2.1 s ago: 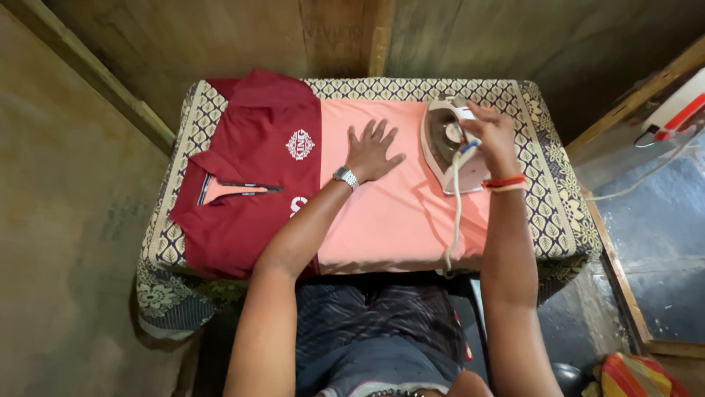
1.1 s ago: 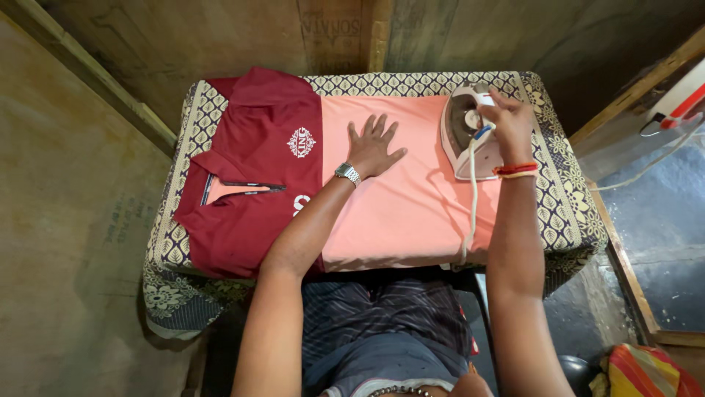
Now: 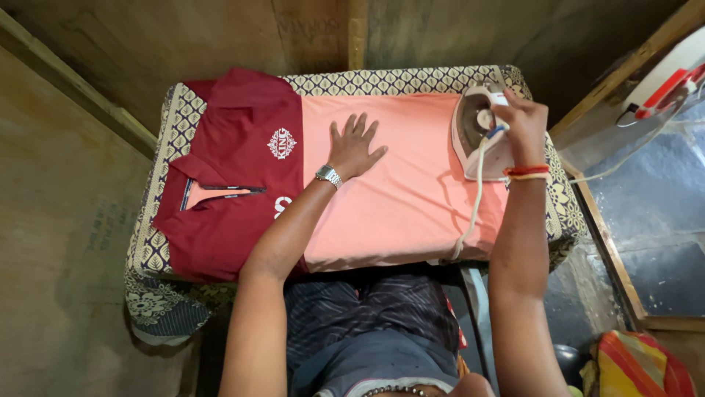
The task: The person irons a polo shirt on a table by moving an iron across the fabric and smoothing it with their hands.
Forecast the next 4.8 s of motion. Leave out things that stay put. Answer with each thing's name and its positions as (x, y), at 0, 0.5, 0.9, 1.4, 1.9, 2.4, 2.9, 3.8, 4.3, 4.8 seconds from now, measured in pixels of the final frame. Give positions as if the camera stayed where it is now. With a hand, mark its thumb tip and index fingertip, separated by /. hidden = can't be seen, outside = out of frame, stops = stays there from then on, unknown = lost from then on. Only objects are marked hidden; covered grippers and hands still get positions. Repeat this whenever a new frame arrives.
white and brown corded iron: (483, 131) (485, 132) (501, 166) (499, 151) (501, 147) (501, 158) (508, 169) (487, 158) (480, 166) (464, 154)
left hand: (385, 149)/(374, 121) (384, 150)/(374, 122) (384, 149)/(374, 122) (381, 149)/(373, 122) (382, 147)/(373, 122) (453, 196)/(453, 166) (453, 230)/(459, 225) (357, 131)/(342, 104) (354, 132)/(339, 106) (348, 161)/(343, 132)
right hand: (498, 106)/(501, 94) (504, 109)/(505, 98) (518, 149)/(520, 128) (517, 131)/(516, 119) (518, 124)/(516, 110) (520, 135)/(522, 118) (529, 150)/(525, 138) (501, 144)/(496, 127) (494, 149)/(488, 143) (485, 134)/(476, 116)

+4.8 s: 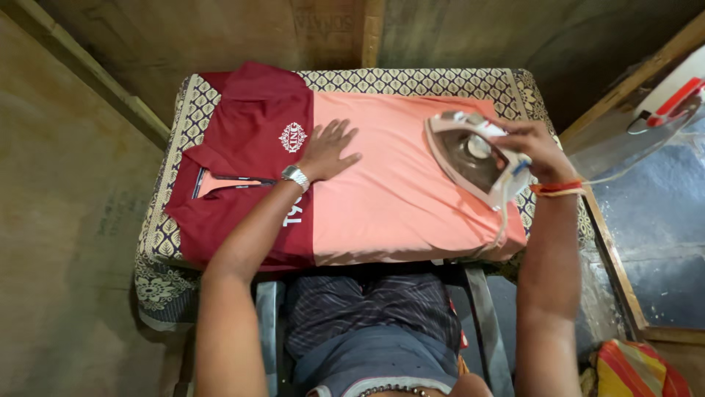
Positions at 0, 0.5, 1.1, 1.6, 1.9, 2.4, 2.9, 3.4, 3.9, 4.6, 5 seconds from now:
white and brown corded iron: (476, 156) (425, 137) (390, 130) (351, 134) (328, 122) (326, 118) (320, 148) (313, 153) (288, 133) (275, 149) (247, 143)
left hand: (359, 157)/(355, 128) (336, 150)/(326, 122) (305, 142)/(300, 120) (278, 123)/(265, 103) (271, 120)/(257, 100) (266, 114)/(245, 95) (242, 111)/(206, 96) (225, 109)/(212, 109) (221, 118)/(208, 114) (204, 153)/(200, 142) (199, 154)/(186, 129)
right hand: (498, 137)/(490, 118) (436, 114)/(430, 111) (400, 113)/(393, 96) (358, 117)/(349, 109) (325, 95)/(322, 93) (326, 92)/(323, 78) (325, 138)/(310, 115) (322, 139)/(302, 121) (289, 111)/(278, 101) (282, 130)/(259, 121) (247, 123)/(239, 121)

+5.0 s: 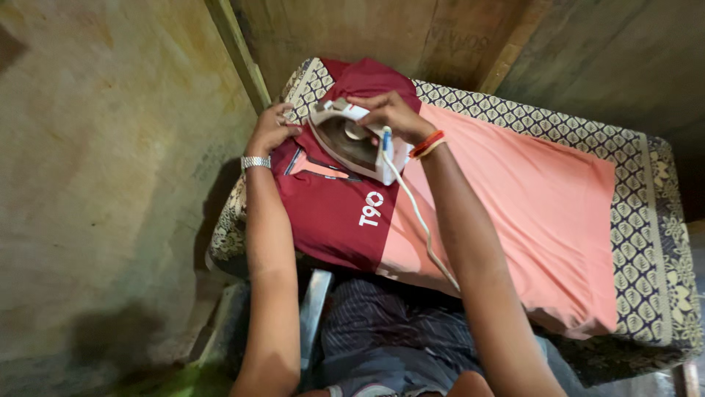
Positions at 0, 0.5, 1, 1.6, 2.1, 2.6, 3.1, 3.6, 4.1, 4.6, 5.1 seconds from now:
white and brown corded iron: (356, 139) (347, 133) (346, 133) (352, 123) (363, 119) (366, 118) (362, 138) (368, 150) (368, 147) (378, 140) (389, 127)
left hand: (298, 134)/(294, 108) (297, 132)/(294, 106) (299, 132)/(295, 105) (299, 132)/(296, 109) (300, 133)/(297, 111) (302, 131)/(300, 111) (302, 132)/(299, 110) (299, 136)/(295, 114) (302, 136)/(297, 112) (300, 135)/(298, 116) (346, 128)/(340, 108)
right hand: (364, 121)/(355, 117) (350, 111)/(346, 113) (346, 114)/(341, 109) (351, 98)/(348, 97) (365, 95)/(362, 93) (369, 98)/(366, 99) (369, 122)/(352, 106) (377, 135)/(359, 119) (371, 130)/(365, 126) (377, 117)/(374, 116) (390, 101)/(388, 91)

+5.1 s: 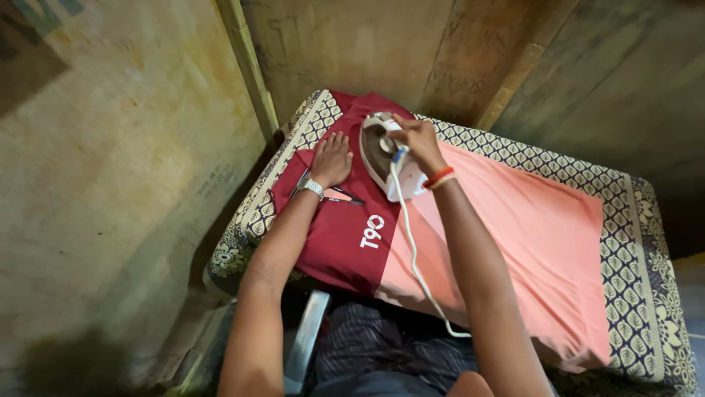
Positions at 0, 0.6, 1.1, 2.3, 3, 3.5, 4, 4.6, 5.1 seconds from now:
white and brown corded iron: (391, 154) (407, 167) (414, 168) (431, 165) (440, 164) (415, 156) (392, 149) (366, 142) (366, 144)
left hand: (349, 154)/(345, 136) (366, 149)/(358, 130) (374, 152)/(372, 134) (375, 151)/(362, 129) (372, 151)/(359, 128) (357, 143)/(354, 127) (335, 134)/(327, 131) (327, 133)/(322, 133) (323, 135)/(321, 134)
right hand: (392, 131)/(391, 122) (412, 147)/(412, 135) (420, 148)/(418, 133) (438, 143)/(440, 128) (448, 142)/(447, 131) (422, 135)/(417, 128) (400, 130)/(396, 129) (368, 119)/(365, 116) (365, 121)/(362, 117)

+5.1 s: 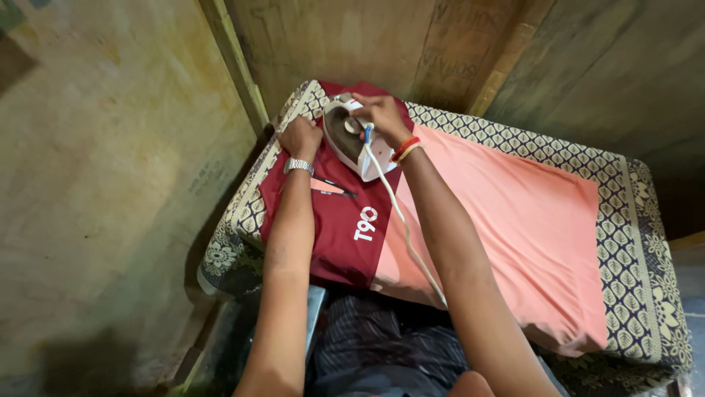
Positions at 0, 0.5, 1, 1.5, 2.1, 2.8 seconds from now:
white and brown corded iron: (357, 135) (377, 144) (385, 147) (391, 153) (407, 194) (366, 169)
left hand: (313, 127)/(311, 126) (313, 132)/(310, 128) (332, 126)/(329, 104) (351, 137)/(342, 119) (341, 135)/(337, 119) (315, 136)/(305, 136)
right hand: (355, 111)/(351, 107) (381, 125)/(377, 124) (387, 126)/(385, 122) (396, 135)/(393, 131) (420, 185)/(404, 168) (377, 156)/(361, 139)

